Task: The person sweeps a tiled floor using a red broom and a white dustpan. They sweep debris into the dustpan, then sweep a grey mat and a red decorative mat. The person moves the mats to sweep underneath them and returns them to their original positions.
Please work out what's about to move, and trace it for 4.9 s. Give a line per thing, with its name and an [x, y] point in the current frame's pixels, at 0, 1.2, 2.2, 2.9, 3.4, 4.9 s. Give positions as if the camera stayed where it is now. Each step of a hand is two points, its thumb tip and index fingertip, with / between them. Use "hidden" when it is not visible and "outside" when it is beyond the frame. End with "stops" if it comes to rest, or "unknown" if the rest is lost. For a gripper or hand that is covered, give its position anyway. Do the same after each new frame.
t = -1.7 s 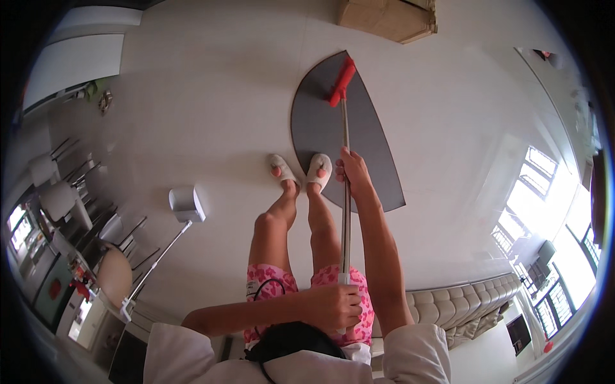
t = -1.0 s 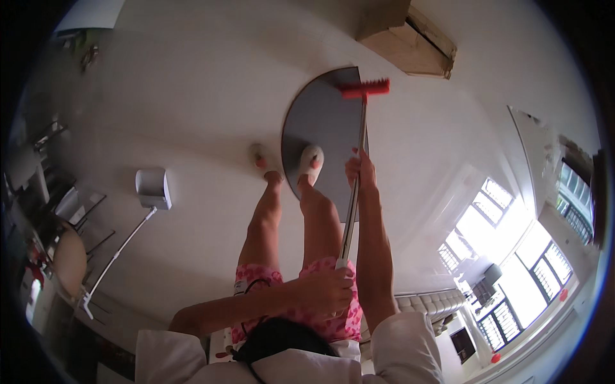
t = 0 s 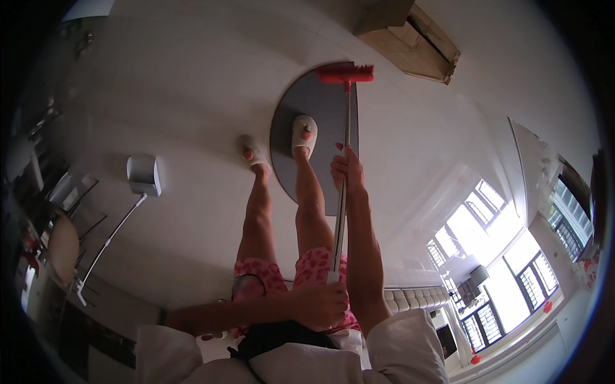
red broom with metal handle: [347, 132] [349, 136] [391, 143] [393, 130] [403, 164] [394, 183]
semicircular red mat with grey underside: [317, 130] [317, 130] [317, 130] [327, 132] [276, 103] [231, 92]
left hand: [335, 317]/[331, 313] [343, 323]/[342, 317] [254, 140]/[252, 145] [291, 147]/[285, 146] [317, 202]/[309, 199] [293, 147]/[293, 126]
right hand: [349, 146]/[339, 147] [352, 155]/[342, 155] [403, 193]/[402, 194] [402, 187]/[401, 183] [416, 215]/[417, 208] [406, 231]/[408, 222]

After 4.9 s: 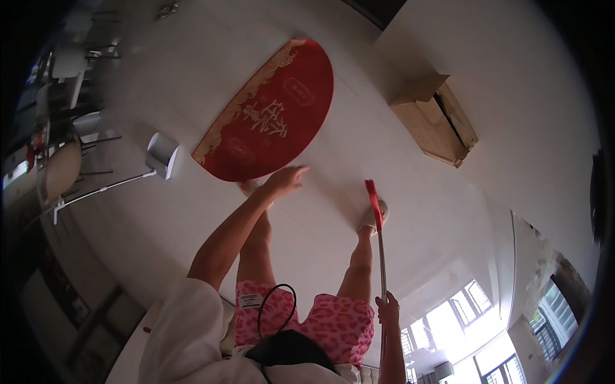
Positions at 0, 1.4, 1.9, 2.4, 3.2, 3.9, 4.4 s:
red broom with metal handle: [381, 250] [286, 42] [229, 62] [168, 120] [124, 167] [157, 155] [234, 94]
left hand: [298, 184]/[305, 165] [261, 87]/[284, 90] [141, 111]/[185, 123] [95, 168]/[116, 188] [78, 215]/[96, 229] [106, 236]/[113, 244] [171, 171]/[177, 189]
right hand: [378, 299]/[383, 291] [305, 70]/[308, 73] [263, 92]/[265, 95] [211, 132]/[212, 136] [150, 186]/[156, 181] [187, 182]/[190, 178] [260, 127]/[266, 122]

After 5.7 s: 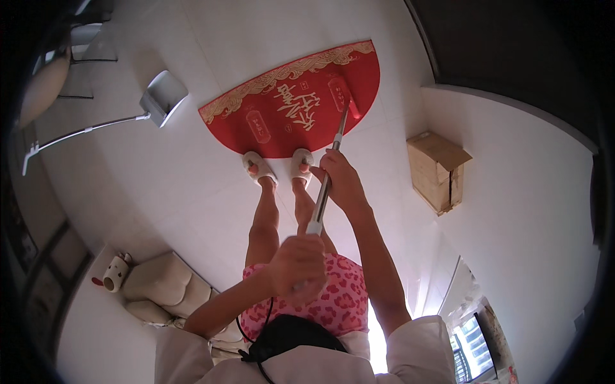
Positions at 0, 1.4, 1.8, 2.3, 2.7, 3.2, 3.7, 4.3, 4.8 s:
red broom with metal handle: [335, 149] [230, 155] [171, 155] [141, 148] [187, 143] [138, 137] [122, 151] [165, 170] [214, 74]
left hand: [319, 282]/[308, 283] [198, 260]/[187, 258] [150, 293]/[142, 286] [135, 258]/[128, 257] [156, 225]/[153, 229] [129, 259]/[124, 260] [111, 234]/[105, 235] [180, 165]/[189, 160] [235, 72]/[237, 72]
right hand: [316, 174]/[321, 172] [241, 168]/[244, 169] [201, 171]/[203, 176] [168, 160]/[169, 164] [217, 147]/[216, 157] [174, 153]/[173, 160] [155, 161]/[156, 163] [143, 171]/[146, 175] [225, 47]/[228, 58]

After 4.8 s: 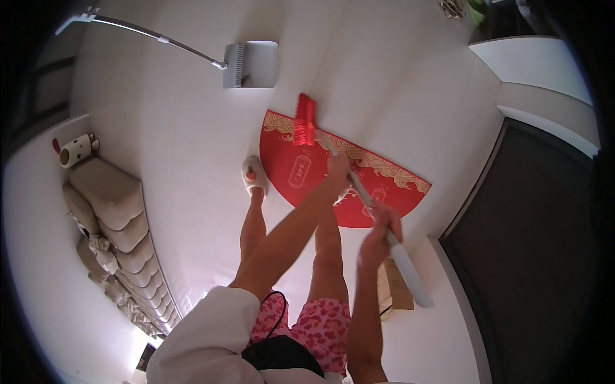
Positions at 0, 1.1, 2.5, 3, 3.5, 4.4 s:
red broom with metal handle: [340, 161] [318, 203] [380, 209] [354, 251] [385, 251] [403, 252]
left hand: [346, 153]/[348, 156] [331, 194]/[343, 196] [390, 184]/[394, 178] [365, 232]/[369, 228] [416, 218]/[407, 213] [426, 218]/[424, 216]
right hand: [384, 209]/[374, 208] [393, 332]/[396, 323] [420, 306]/[435, 304] [387, 292]/[391, 290] [448, 339]/[457, 318] [482, 339]/[484, 314]

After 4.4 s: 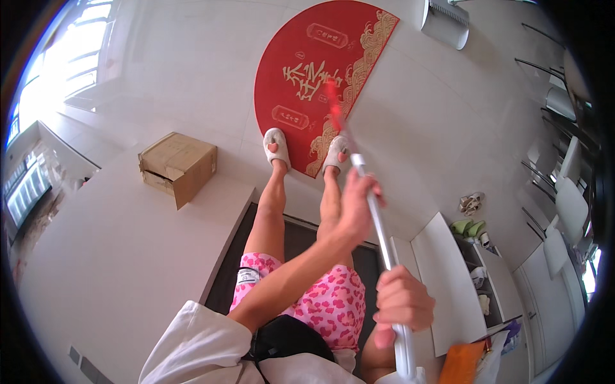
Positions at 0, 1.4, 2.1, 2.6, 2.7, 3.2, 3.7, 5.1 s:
red broom with metal handle: [357, 158] [386, 198] [356, 187] [322, 204] [308, 211] [366, 202] [350, 198] [455, 165]
left hand: [370, 176]/[368, 173] [404, 194]/[402, 194] [366, 166]/[365, 173] [320, 186]/[329, 191] [305, 194]/[316, 196] [376, 189]/[382, 186] [355, 182]/[361, 183] [423, 164]/[422, 169]
right hand: [368, 345]/[380, 316] [370, 310]/[379, 307] [387, 249]/[394, 252] [362, 282]/[373, 273] [342, 278]/[351, 273] [400, 301]/[410, 296] [400, 281]/[406, 271] [516, 271]/[503, 266]

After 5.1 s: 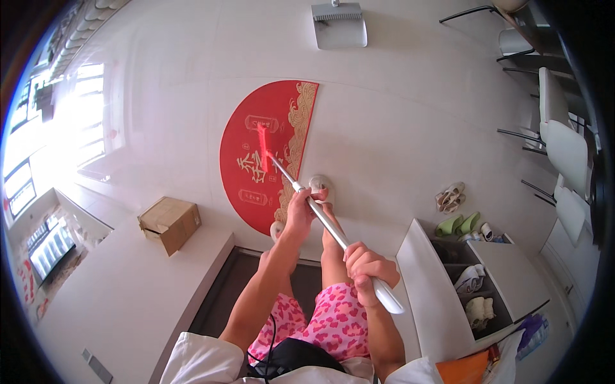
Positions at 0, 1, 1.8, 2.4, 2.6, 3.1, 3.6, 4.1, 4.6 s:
red broom with metal handle: [296, 185] [296, 180] [320, 175] [455, 121] [434, 104] [449, 114] [480, 77] [472, 55] [451, 108]
left hand: [308, 188]/[311, 192] [317, 176]/[323, 180] [336, 176]/[337, 179] [437, 131]/[439, 134] [407, 118]/[413, 125] [444, 129]/[443, 133] [488, 120]/[478, 103] [495, 109]/[495, 103] [498, 225]/[500, 216]
right hand: [360, 281]/[356, 275] [343, 262]/[348, 262] [386, 292]/[392, 274] [528, 211]/[524, 208] [529, 209]/[522, 198] [509, 175]/[504, 183] [517, 176]/[527, 172] [464, 81]/[465, 74] [436, 139]/[436, 135]

